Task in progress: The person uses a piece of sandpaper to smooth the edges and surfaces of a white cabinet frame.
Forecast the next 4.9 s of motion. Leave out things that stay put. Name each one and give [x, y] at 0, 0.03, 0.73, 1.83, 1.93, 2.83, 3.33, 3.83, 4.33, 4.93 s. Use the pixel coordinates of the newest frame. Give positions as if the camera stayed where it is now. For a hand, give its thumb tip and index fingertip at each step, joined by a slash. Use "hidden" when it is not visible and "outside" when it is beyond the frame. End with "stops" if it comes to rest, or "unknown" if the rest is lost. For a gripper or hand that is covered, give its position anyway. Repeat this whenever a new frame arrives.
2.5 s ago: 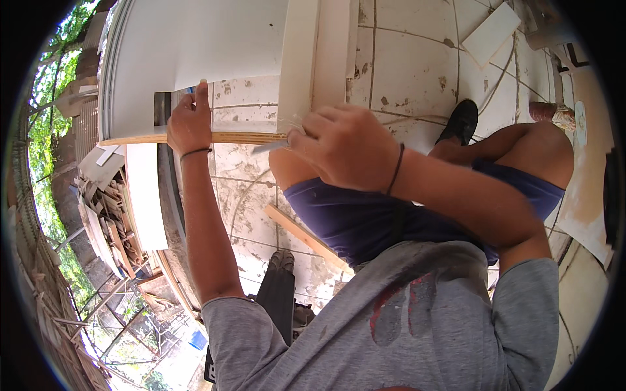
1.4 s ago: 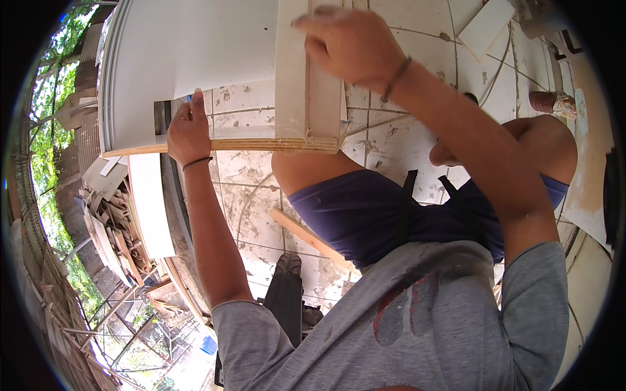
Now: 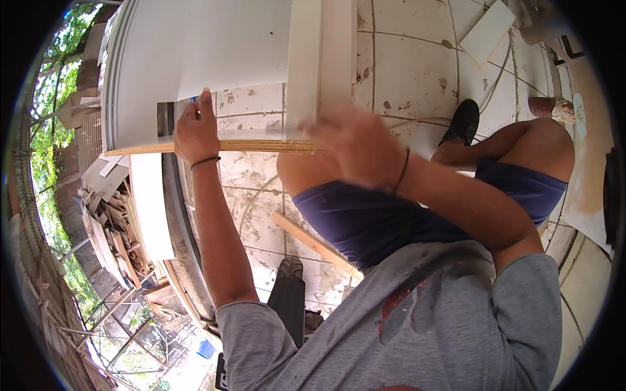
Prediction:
thin metal scraper blade: [290, 130] [288, 157] [292, 38] [288, 160] [288, 126] [304, 68] [300, 87] [291, 141] [312, 106] [299, 133]
right hand: [320, 126]/[309, 112] [321, 134]/[309, 122] [326, 57]/[311, 42] [318, 140]/[301, 128] [321, 136]/[318, 130] [322, 90]/[310, 76] [324, 112]/[312, 103] [320, 141]/[306, 137] [328, 116]/[319, 105] [324, 138]/[310, 130]

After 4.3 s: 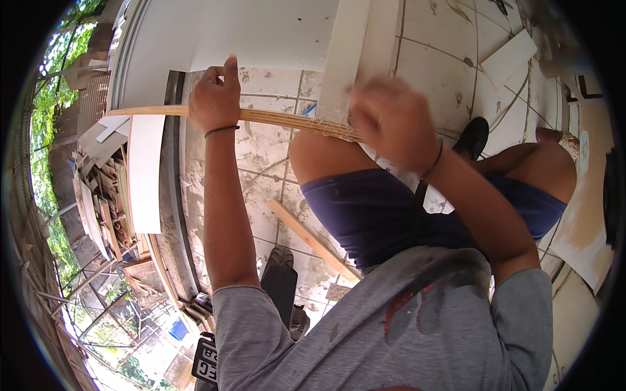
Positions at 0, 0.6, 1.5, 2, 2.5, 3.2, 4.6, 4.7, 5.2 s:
thin metal scraper blade: [344, 91] [326, 116] [352, 50] [326, 97] [316, 91] [325, 82] [314, 134] [357, 70] [462, 36]
left hand: [235, 58]/[227, 77] [236, 59]/[228, 77] [237, 58]/[229, 75] [231, 58]/[223, 77] [226, 60]/[222, 79] [230, 64]/[223, 80] [228, 73]/[219, 82] [250, 67]/[234, 67] [350, 34]/[337, 20]
right hand: [358, 104]/[352, 91] [351, 125]/[339, 114] [371, 73]/[362, 60] [350, 120]/[337, 106] [348, 111]/[335, 98] [351, 102]/[344, 89] [346, 127]/[336, 120] [367, 79]/[361, 69] [459, 46]/[454, 42]

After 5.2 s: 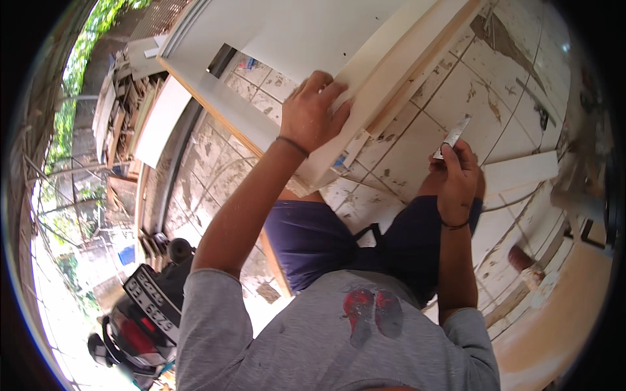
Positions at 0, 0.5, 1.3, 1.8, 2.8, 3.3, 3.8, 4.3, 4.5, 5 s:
thin metal scraper blade: [452, 138] [441, 56] [340, 97] [398, 29] [300, 138] [319, 116] [419, 1] [326, 102] outside [343, 81]
left hand: [343, 102]/[338, 86] [322, 129]/[314, 122] [313, 135]/[302, 125] [303, 145]/[293, 129] [242, 124]/[234, 125] [236, 126]/[228, 127] stops
right hand: [441, 147]/[441, 141] [442, 71]/[446, 68] [361, 98]/[353, 91] [406, 41]/[399, 30] [329, 146]/[316, 137] [335, 125]/[326, 115] [429, 10]/[425, 4] [341, 114]/[333, 107] [433, 14]/[430, 7] [352, 96]/[345, 87]

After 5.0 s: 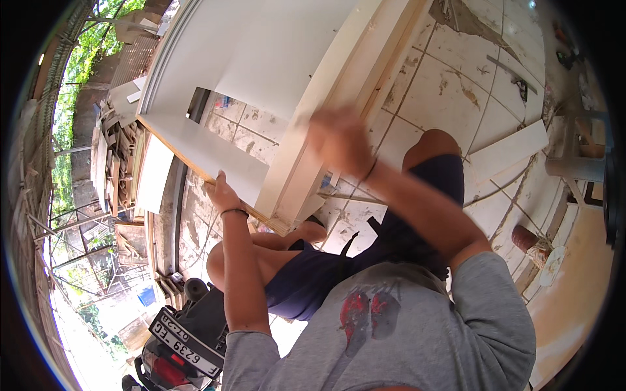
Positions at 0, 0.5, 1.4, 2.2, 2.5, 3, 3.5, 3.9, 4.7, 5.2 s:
thin metal scraper blade: [303, 119] [289, 140] [345, 62] [271, 200] [334, 78] [341, 59] [320, 101] [310, 129] [345, 51] [387, 3]
right hand: [314, 131]/[305, 125] [307, 147]/[302, 141] [350, 74]/[342, 65] [297, 189]/[289, 189] [345, 92]/[341, 90] [350, 72]/[346, 63] [326, 116]/[319, 110] [317, 139]/[310, 133] [352, 63]/[349, 57] [392, 4]/outside

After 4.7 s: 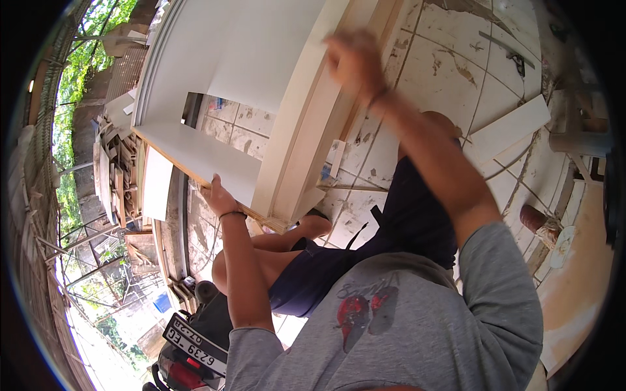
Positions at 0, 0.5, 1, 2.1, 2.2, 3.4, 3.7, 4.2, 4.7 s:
thin metal scraper blade: [322, 41] outside [325, 33] [306, 96] [317, 70] [291, 10] outside [549, 67] [553, 52]
left hand: [215, 173]/[210, 173] [218, 174]/[214, 173] [216, 178]/[210, 177] [244, 172]/[222, 166] [264, 168]/[237, 155] [312, 91]/[287, 98] [313, 87]/[287, 94] [314, 91]/[289, 85] [364, 2]/outside
right hand: [331, 53]/[326, 47] outside [332, 48]/[325, 42] [314, 99]/[302, 91] [327, 67]/[316, 59] [313, 16]/[306, 12] [364, 14]/[362, 5] [534, 77]/[539, 74] [543, 59]/[549, 58]

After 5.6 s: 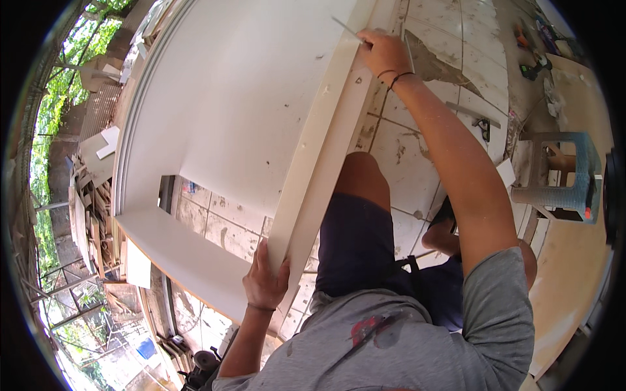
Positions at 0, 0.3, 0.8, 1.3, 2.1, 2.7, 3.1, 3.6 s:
thin metal scraper blade: [349, 30] [319, 134] [352, 28] [331, 88] [362, 31] [309, 147] [271, 245] [323, 127]
right hand: [365, 40]/[361, 33] [330, 150]/[323, 139] [367, 44]/[365, 40] [335, 108]/[331, 97] [369, 38]/[368, 35] [364, 43]/[361, 37] [298, 230]/[295, 227] [328, 146]/[327, 142]

